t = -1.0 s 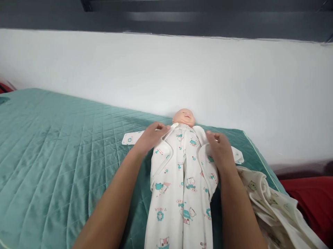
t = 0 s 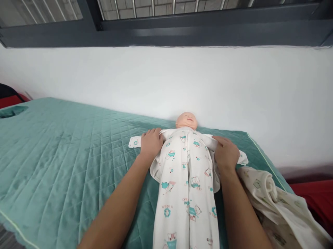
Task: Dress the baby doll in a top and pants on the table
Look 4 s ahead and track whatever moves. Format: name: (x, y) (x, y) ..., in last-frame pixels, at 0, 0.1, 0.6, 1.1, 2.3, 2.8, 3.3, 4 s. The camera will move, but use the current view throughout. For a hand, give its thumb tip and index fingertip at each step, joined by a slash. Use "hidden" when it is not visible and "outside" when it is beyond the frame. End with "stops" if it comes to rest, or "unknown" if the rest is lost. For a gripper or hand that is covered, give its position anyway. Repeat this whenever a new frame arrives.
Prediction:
baby doll: (186, 158) (186, 158) (186, 158) (187, 157) (196, 160) (192, 159) (190, 156) (186, 157)
white printed baby top: (185, 156) (183, 156) (181, 155) (178, 153) (169, 158) (165, 157) (183, 156) (182, 152)
left hand: (159, 134)/(160, 133) (155, 134)/(156, 133) (154, 135)/(154, 132) (156, 134)/(157, 134) (147, 139)/(151, 136) (147, 139)/(149, 133) (152, 140)/(156, 131) (214, 146)/(213, 143)
right hand: (220, 142)/(212, 137) (222, 143)/(213, 138) (165, 142)/(164, 139) (161, 138)/(161, 138) (168, 132)/(169, 130) (175, 131)/(172, 129) (213, 145)/(208, 137) (218, 145)/(214, 136)

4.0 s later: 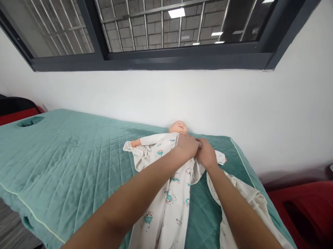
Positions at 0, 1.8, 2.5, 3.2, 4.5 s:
baby doll: (172, 158) (158, 150) (169, 149) stops
white printed baby top: (169, 154) (190, 163) (190, 165) (173, 153) (173, 153)
white printed baby pants: (168, 199) (168, 199) (168, 199) (161, 183) (159, 186)
left hand: (193, 147)/(194, 145) (186, 146)/(189, 142) (167, 148)/(168, 140) (156, 142)/(154, 139) (164, 147)/(169, 150)
right hand: (198, 147)/(196, 140) (206, 150)/(201, 146) (188, 146)/(186, 146) (183, 144)/(183, 145) (172, 154)/(176, 158)

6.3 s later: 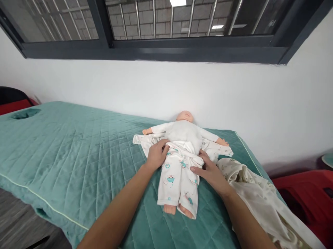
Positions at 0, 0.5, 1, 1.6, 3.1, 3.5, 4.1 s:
white printed baby pants: (181, 176) (181, 183) (177, 185) (177, 194) hidden hidden hidden
left hand: (167, 145)/(169, 143) (170, 164)/(168, 166) (168, 168)/(169, 164) (171, 214)/(169, 183) unknown
right hand: (191, 166)/(193, 162) (197, 164)/(202, 169) (190, 187)/(194, 188) (183, 207)/(186, 200) unknown

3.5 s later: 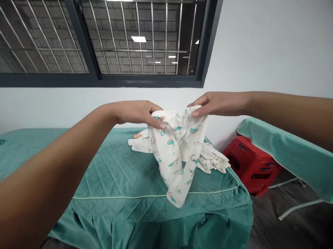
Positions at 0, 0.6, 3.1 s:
white printed baby pants: (178, 145) (137, 115) (133, 170)
left hand: (159, 117)/(155, 115) (133, 79)/(129, 91) (112, 167)/(123, 157)
right hand: (189, 115)/(189, 117) (143, 99)/(138, 100) unknown

